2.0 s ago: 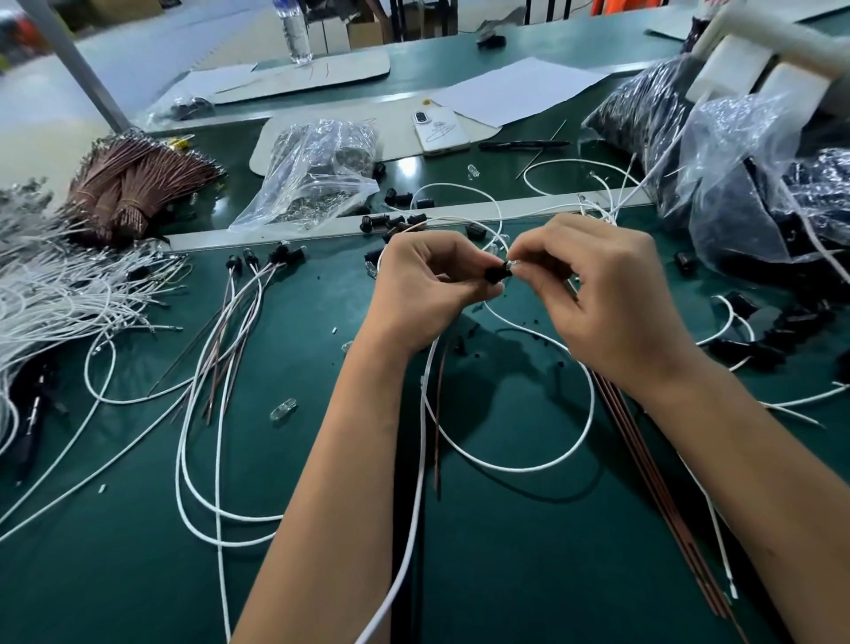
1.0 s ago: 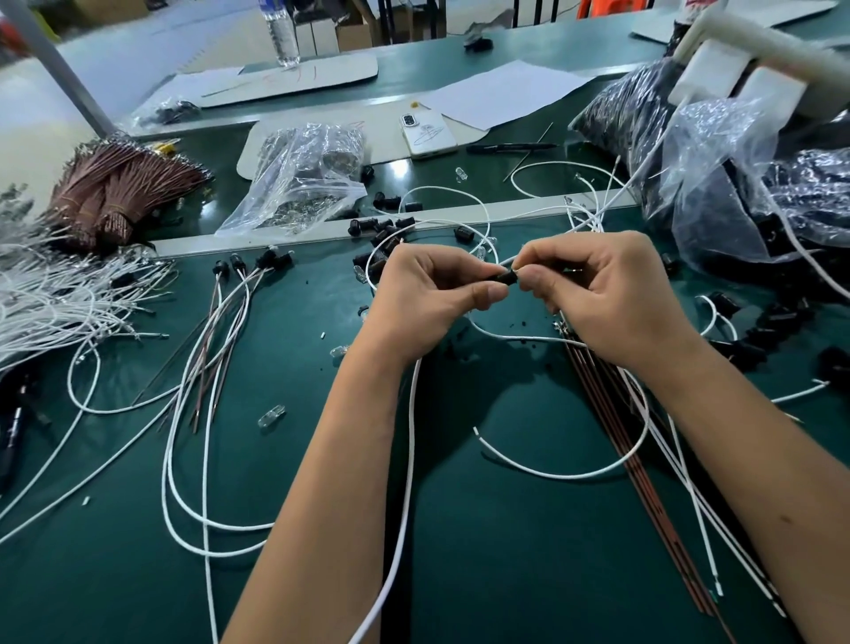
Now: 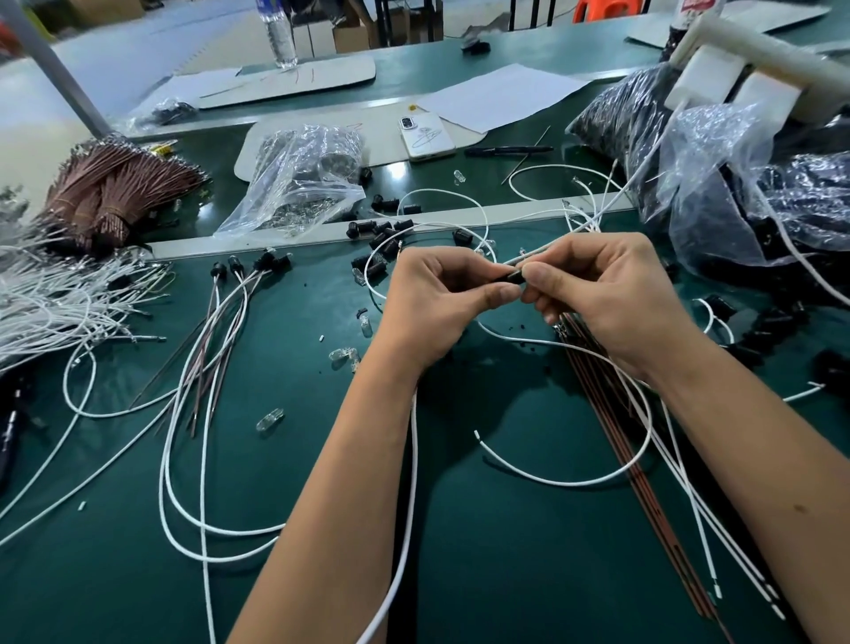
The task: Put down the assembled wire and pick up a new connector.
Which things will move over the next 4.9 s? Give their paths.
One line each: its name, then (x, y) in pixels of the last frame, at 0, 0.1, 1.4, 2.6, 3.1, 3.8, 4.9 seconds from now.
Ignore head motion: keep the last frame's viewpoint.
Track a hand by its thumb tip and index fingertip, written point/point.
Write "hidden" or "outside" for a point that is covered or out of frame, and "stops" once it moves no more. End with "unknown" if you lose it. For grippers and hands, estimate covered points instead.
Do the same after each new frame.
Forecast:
black connector with white and brown wires: (514, 276) (513, 278) (289, 233) (283, 273) stops
small black connector: hidden hidden hidden hidden (402, 257) (411, 234) (432, 239)
left hand: (514, 297)/(510, 278) (516, 298)/(511, 279) (153, 364)/(137, 410) (395, 268)/(392, 270) (409, 260)/(400, 259) (413, 229)/(417, 247) (431, 251)/(426, 247)
right hand: (524, 271)/(523, 276) (521, 270)/(522, 276) (278, 211)/(286, 230) (448, 216)/(435, 206) (392, 233)/(402, 228) (429, 244)/(415, 213) (563, 294)/(569, 297)

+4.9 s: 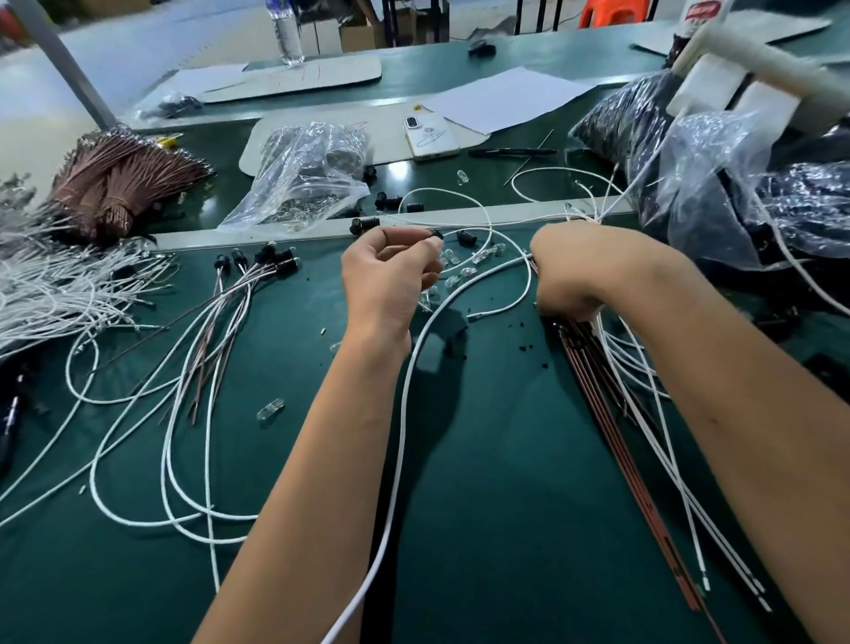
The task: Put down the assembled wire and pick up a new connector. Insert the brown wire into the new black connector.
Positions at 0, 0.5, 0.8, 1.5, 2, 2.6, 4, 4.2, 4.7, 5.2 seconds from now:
small black connector: (436, 236) (486, 255) (473, 248) (471, 239) (492, 222) (513, 257) (502, 254) (504, 254) (503, 246) (504, 256)
short brown wire: hidden hidden hidden (577, 320) (523, 166) (550, 287) (569, 218) (573, 217) (578, 220) (592, 216)
left hand: (434, 248)/(430, 244) (480, 259)/(480, 255) (469, 256)/(467, 254) (463, 248)/(461, 247) (486, 234)/(489, 227) (509, 273)/(503, 259) (503, 276)/(493, 255) (504, 275)/(494, 256) (504, 266)/(497, 244) (508, 275)/(495, 252)
right hand: (563, 294)/(569, 296) (527, 256)/(528, 261) (525, 253)/(517, 256) (544, 253)/(562, 263) (531, 163)/(529, 188) (524, 281)/(500, 290) (539, 233)/(542, 232) (534, 237)/(538, 236) (534, 237)/(538, 236) (546, 213)/(518, 243)

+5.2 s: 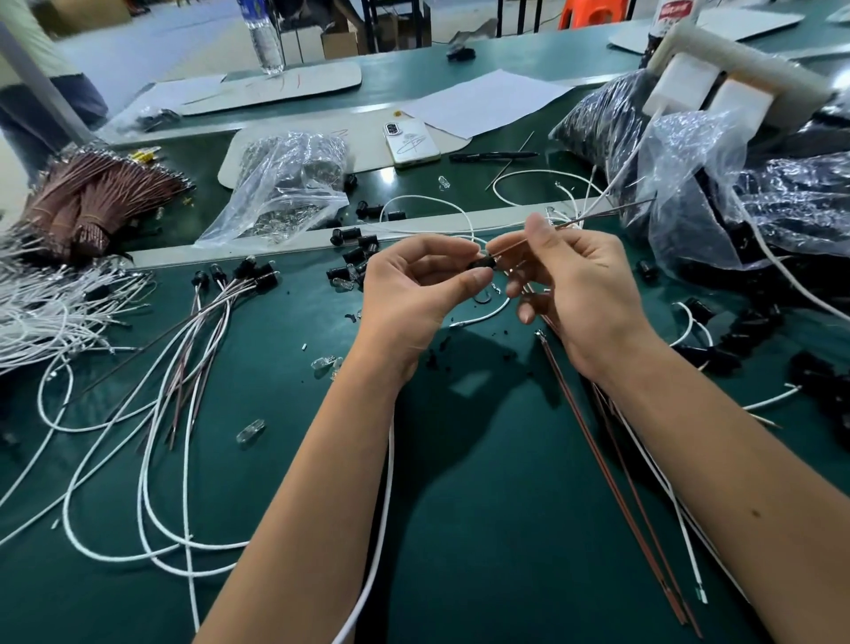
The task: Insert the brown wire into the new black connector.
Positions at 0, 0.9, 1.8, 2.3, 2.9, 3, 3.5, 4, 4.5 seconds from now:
small black connector: (482, 264) (440, 236) (453, 243) (462, 244) (483, 247) (484, 246) (488, 242) (485, 234) (480, 233)
short brown wire: (568, 222) (436, 231) (468, 358) (475, 363) (479, 350) (479, 348) (493, 338) (491, 343) (500, 347)
left hand: (488, 283)/(474, 261) (456, 250)/(444, 237) (466, 255)/(452, 246) (477, 263)/(461, 243) (501, 274)/(472, 223) (502, 272)/(473, 223) (499, 267)/(475, 222) (498, 264)/(475, 227) (494, 258)/(471, 231)
right hand: (522, 220)/(495, 252) (451, 307)/(470, 337) (458, 302)/(457, 333) (467, 293)/(465, 300) (475, 272)/(473, 276) (476, 269)/(472, 266) (484, 252)/(480, 244) (488, 251)/(480, 248) (489, 264)/(486, 273)

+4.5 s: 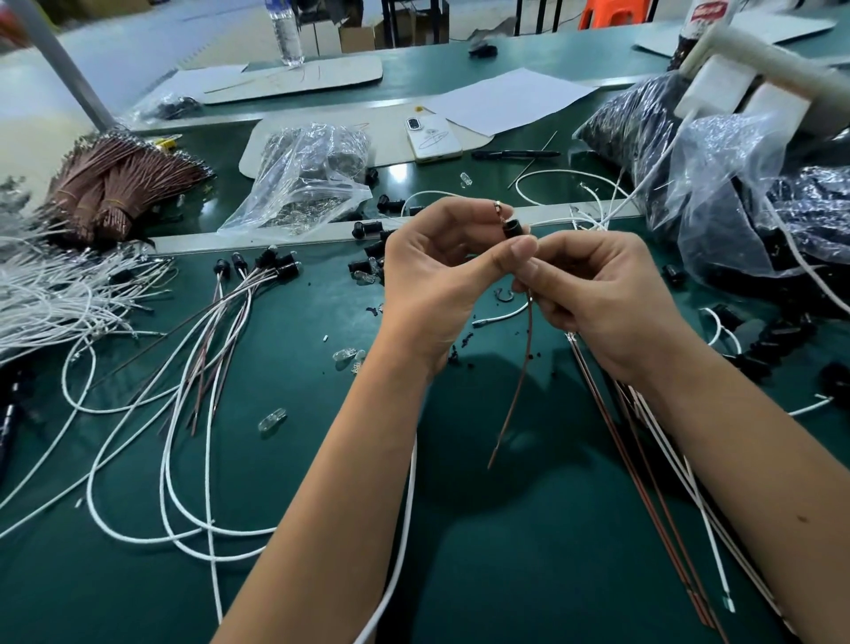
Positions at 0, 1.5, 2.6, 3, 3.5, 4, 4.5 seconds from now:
small black connector: (513, 230) (531, 241) (529, 240) (531, 241) (523, 234) (518, 239) (490, 237)
short brown wire: (529, 345) (522, 334) (530, 336) (521, 337) (537, 343) (543, 346) (516, 362)
left hand: (526, 255)/(504, 227) (543, 260)/(516, 220) (543, 263)/(515, 223) (543, 268)/(516, 224) (535, 264)/(521, 231) (529, 267)/(513, 242) (506, 249)/(494, 247)
right hand: (522, 261)/(518, 270) (522, 256)/(514, 236) (521, 253)/(515, 234) (518, 253)/(520, 238) (517, 254)/(518, 263) (512, 265)/(519, 272) (577, 274)/(596, 292)

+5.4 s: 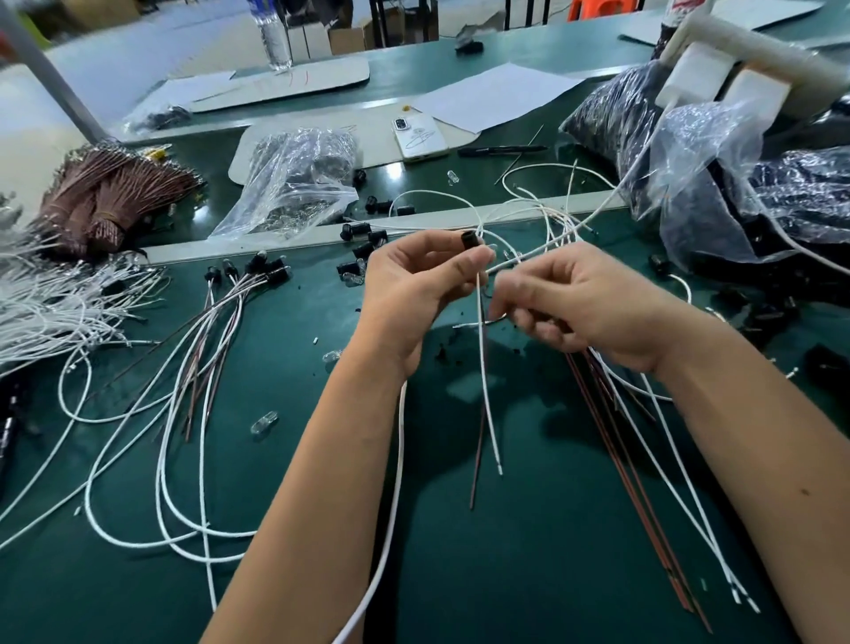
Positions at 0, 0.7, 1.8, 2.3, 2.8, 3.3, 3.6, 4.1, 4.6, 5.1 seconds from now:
small black connector: (470, 240) (452, 235) (481, 263) (477, 262) (480, 263) (484, 262) (488, 267) (505, 261) (441, 219) (442, 220)
short brown wire: (483, 378) (476, 354) (486, 364) (485, 368) (485, 368) (477, 373) (467, 378) (468, 385) (452, 361) (437, 362)
long white wire: (498, 252) (515, 232) (679, 128) (706, 181) (706, 179) (702, 265) (722, 221) (710, 173) (474, 216) (468, 299)
left hand: (489, 259)/(476, 251) (470, 247)/(455, 241) (493, 282)/(481, 262) (485, 281)/(475, 263) (488, 282)/(480, 262) (491, 283)/(482, 264) (497, 283)/(489, 266) (515, 279)/(502, 265) (458, 231)/(464, 238) (455, 232)/(454, 231)
right hand: (499, 283)/(497, 318) (517, 253)/(511, 269) (539, 203)/(545, 200) (532, 208)/(536, 203) (533, 209)/(539, 206) (506, 245)/(510, 252) (501, 254)/(508, 263) (506, 233)/(518, 253) (483, 340)/(501, 351) (483, 367)/(503, 399)

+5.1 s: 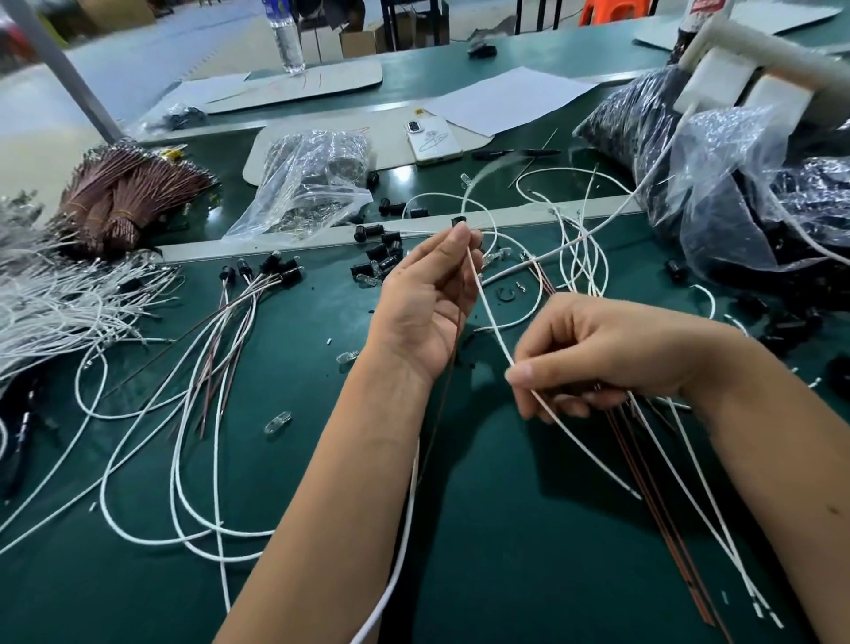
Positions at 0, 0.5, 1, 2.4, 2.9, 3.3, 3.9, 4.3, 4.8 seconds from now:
small black connector: (460, 223) (469, 226) (497, 238) (518, 247) (505, 230) (506, 230) (513, 229) (518, 236) (524, 248)
short brown wire: (452, 365) (468, 369) (474, 372) (476, 345) (495, 361) (491, 360) (500, 367) (502, 367) (481, 362)
long white wire: (485, 303) (521, 382) (515, 430) (539, 426) (524, 444) (523, 446) (517, 462) (518, 467) (524, 455)
left hand: (473, 235)/(471, 235) (485, 244)/(474, 233) (510, 260)/(493, 246) (531, 278)/(516, 246) (517, 262)/(500, 238) (518, 260)/(501, 236) (519, 260)/(510, 240) (525, 265)/(509, 246) (539, 279)/(518, 249)
right hand: (500, 371)/(519, 405) (490, 311)/(482, 335) (494, 304)/(493, 318) (519, 253)/(518, 245) (509, 263)/(509, 261) (507, 258)/(513, 262) (515, 276)/(523, 277) (515, 281)/(525, 288) (518, 269)/(525, 262)

